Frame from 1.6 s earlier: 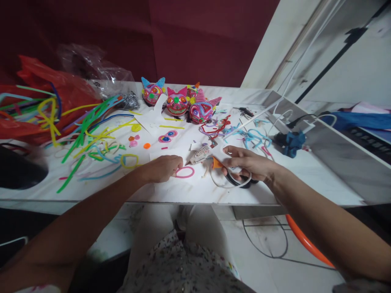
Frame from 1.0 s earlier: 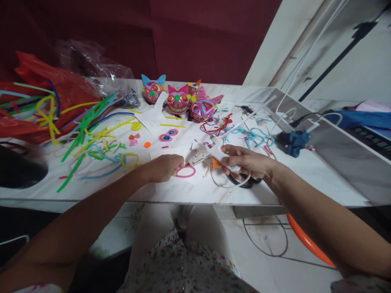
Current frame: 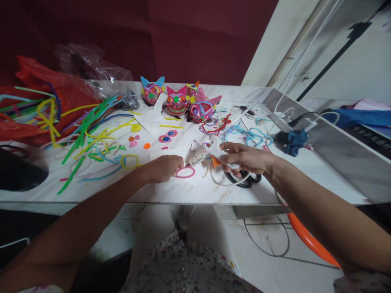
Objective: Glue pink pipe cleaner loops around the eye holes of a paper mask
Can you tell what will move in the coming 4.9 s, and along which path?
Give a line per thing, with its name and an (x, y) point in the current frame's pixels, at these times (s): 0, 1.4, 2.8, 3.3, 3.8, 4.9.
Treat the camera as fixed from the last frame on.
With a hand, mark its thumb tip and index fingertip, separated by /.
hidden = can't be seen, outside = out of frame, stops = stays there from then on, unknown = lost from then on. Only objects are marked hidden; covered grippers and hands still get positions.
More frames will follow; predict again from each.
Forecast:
white hot glue gun with orange trigger: (213, 151) (217, 153) (257, 156) (254, 159) stops
right hand: (219, 166)/(221, 150) (223, 166)/(226, 152) (259, 166)/(266, 164) (257, 164)/(260, 168) (202, 179)/(195, 175) (195, 176)/(192, 173)

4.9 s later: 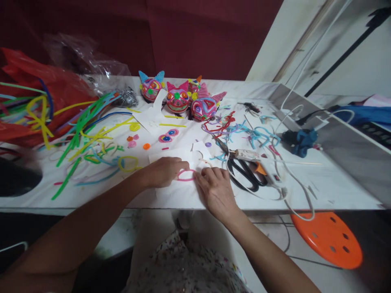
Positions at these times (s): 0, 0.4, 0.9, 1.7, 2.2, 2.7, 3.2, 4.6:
right hand: (197, 179)/(194, 175) (198, 180)/(194, 178) (195, 186)/(193, 187) (186, 189)/(183, 188) (190, 188)/(185, 183) (186, 186)/(182, 182) (186, 187)/(183, 182) (253, 172)/(241, 165)

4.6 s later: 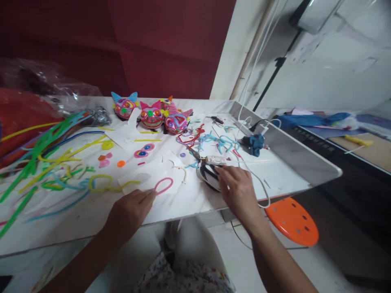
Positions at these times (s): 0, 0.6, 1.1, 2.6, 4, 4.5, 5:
white hot glue gun with orange trigger: (225, 162) (228, 164) (232, 159) (188, 188) (201, 182) (195, 186) (186, 188)
left hand: (148, 199)/(165, 196) (152, 203)/(163, 200) (152, 199)/(156, 198) (152, 199)/(152, 182) (153, 196)/(158, 182) stops
right hand: (220, 175)/(211, 171) (233, 173)/(231, 167) (224, 174)/(236, 173) (186, 205)/(201, 200) (201, 198)/(208, 195) (192, 206)/(206, 202) (186, 207)/(193, 199)

